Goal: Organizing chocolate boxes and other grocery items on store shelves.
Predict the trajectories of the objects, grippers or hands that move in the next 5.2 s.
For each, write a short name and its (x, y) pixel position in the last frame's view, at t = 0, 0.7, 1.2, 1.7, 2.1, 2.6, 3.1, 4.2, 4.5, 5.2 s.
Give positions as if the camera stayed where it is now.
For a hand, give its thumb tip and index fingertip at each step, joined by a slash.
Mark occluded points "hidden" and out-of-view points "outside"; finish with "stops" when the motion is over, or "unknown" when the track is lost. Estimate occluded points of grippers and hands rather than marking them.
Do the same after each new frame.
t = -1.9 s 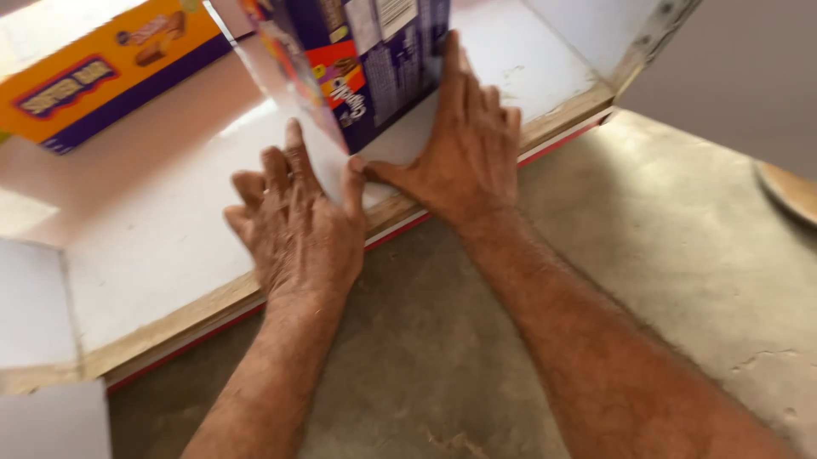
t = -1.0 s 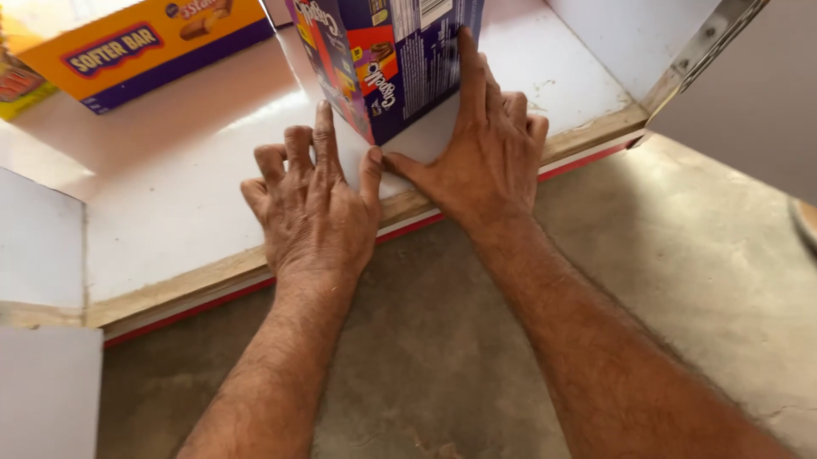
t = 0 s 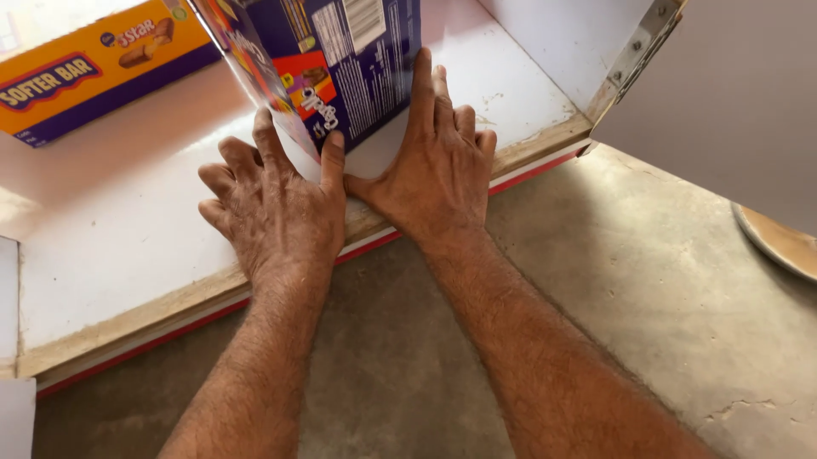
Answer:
purple Crispello chocolate box: (325, 66) (327, 63) (318, 66) (314, 68) (329, 85) (330, 102) (319, 101) (286, 111) (270, 121) (271, 113)
left hand: (339, 145)/(257, 115) (332, 143)/(255, 117) (326, 141)/(252, 120) (309, 145)/(254, 122) (306, 149)/(255, 118) (308, 147)/(248, 124) (303, 157)/(245, 133) (277, 175)/(217, 143) (249, 189)/(179, 157) (239, 185)/(207, 161)
right hand: (333, 166)/(435, 53) (333, 165)/(437, 62) (335, 174)/(423, 71) (328, 159)/(427, 82) (317, 139)/(423, 51) (322, 139)/(422, 77) (320, 152)/(400, 74) (294, 177)/(369, 86) (296, 182)/(357, 98) (280, 172)/(360, 86)

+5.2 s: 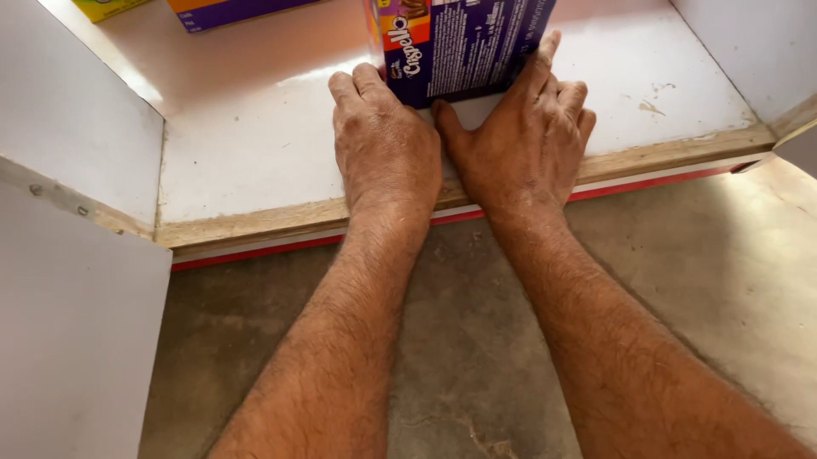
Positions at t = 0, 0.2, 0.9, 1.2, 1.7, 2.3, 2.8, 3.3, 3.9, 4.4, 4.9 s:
purple Crispello chocolate box: (457, 46) (455, 54) (422, 40) (415, 39) (387, 36) (366, 39) (361, 36) (356, 27) (364, 26) (349, 24) (349, 33)
left hand: (397, 115)/(371, 82) (386, 94)/(365, 77) (376, 99)/(317, 54) (364, 98)/(305, 43) (342, 109)/(277, 58) (320, 95)/(247, 41) (301, 101)/(250, 25) (289, 74)/(279, 31) (284, 74)/outside (255, 51)/outside (248, 16)/(264, 2)
right hand: (437, 112)/(561, 38) (433, 114)/(566, 36) (421, 124)/(522, 45) (420, 121)/(505, 51) (419, 118)/(490, 50) (415, 115)/(460, 38) (407, 109)/(452, 37) (410, 78)/(445, 37) (415, 74)/(448, 28) (404, 82)/(433, 32) (409, 68)/(435, 46)

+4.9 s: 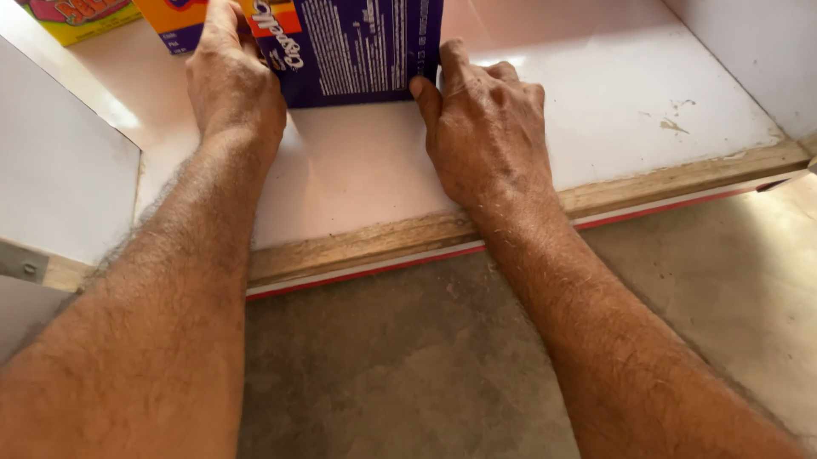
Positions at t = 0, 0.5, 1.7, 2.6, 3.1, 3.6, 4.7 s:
purple Crispello chocolate box: (350, 48) (360, 47) (365, 48) (407, 56) (435, 50) (454, 51) (479, 23)
left hand: (237, 32)/(255, 17) (254, 33)/(274, 18) (254, 28)/(178, 2) (317, 40)/(317, 33) (340, 36)/(353, 14) (367, 52)/(371, 12) (391, 28)/outside
right hand: (417, 85)/(444, 60) (424, 76)/(449, 55) (421, 94)/(457, 46) (457, 77)/(516, 36) (494, 21)/(557, 13) (500, 32)/(533, 34) (496, 32)/outside

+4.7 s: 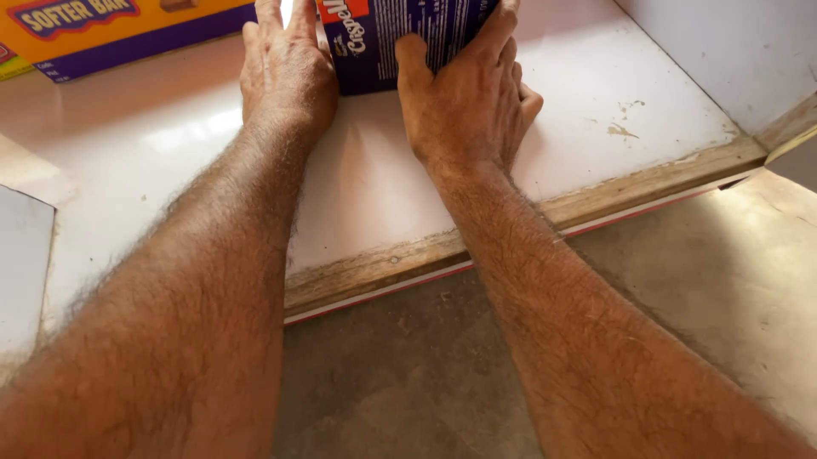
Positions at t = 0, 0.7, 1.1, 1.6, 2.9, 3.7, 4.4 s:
purple Crispello chocolate box: (402, 38) (393, 39) (392, 39) (374, 35) (353, 34) (377, 49) (460, 25)
left hand: (316, 50)/outside (289, 43)/outside (309, 22)/outside (290, 47)/(287, 2) (261, 5)/(275, 24) outside/(296, 10) outside/(368, 14)
right hand: (412, 49)/(512, 2) (398, 57)/outside (395, 54)/outside (382, 63)/(456, 14) (372, 26)/(447, 4) (404, 29)/(452, 14) (461, 29)/outside

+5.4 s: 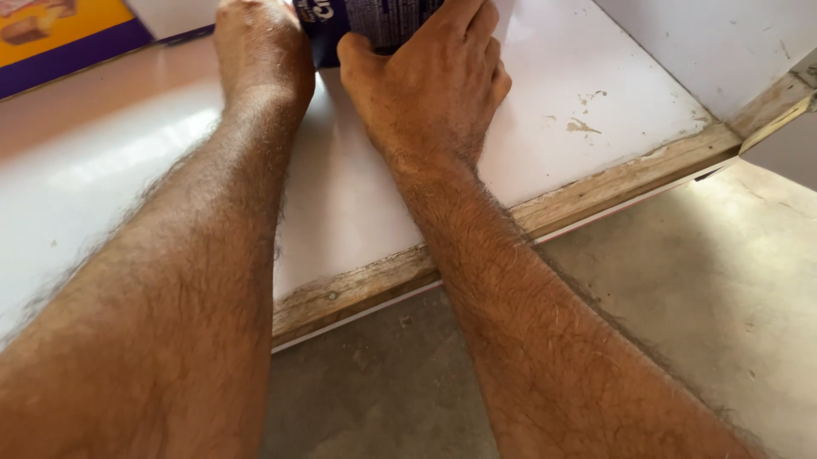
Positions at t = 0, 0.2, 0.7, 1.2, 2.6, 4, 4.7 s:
purple Crispello chocolate box: (370, 22) (349, 25) (341, 27) (344, 17) (276, 22) (272, 17) (268, 27)
left hand: (261, 7)/(290, 19) outside/(267, 28) (218, 25)/(252, 17) (231, 23)/(235, 11) outside/(192, 19) (236, 38)/outside outside/(129, 10)
right hand: (362, 51)/outside (350, 55)/outside (343, 54)/outside (343, 47)/outside (317, 53)/outside (326, 43)/outside (311, 50)/outside

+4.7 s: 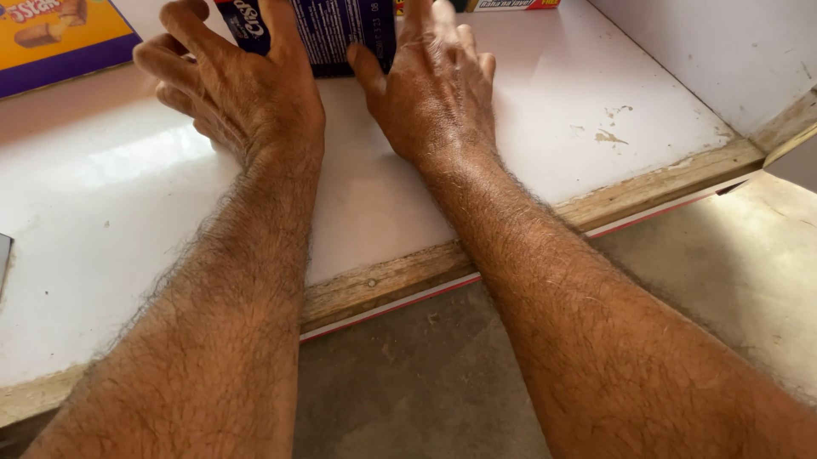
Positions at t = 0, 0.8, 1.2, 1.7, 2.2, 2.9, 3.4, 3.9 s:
purple Crispello chocolate box: (319, 31) (306, 19) (313, 17) (318, 17) (313, 27) (315, 34) (314, 20) (341, 18)
left hand: outside/(192, 11) (242, 35)/(59, 26) (239, 29)/(46, 31) (242, 30)/(55, 24) (223, 36)/(49, 26) (268, 46)/(231, 11) (300, 53)/outside (343, 63)/(230, 14)
right hand: (358, 54)/outside (337, 69)/(285, 7) (314, 72)/outside (312, 97)/outside (280, 88)/outside outside (362, 22)/outside (421, 15)/outside

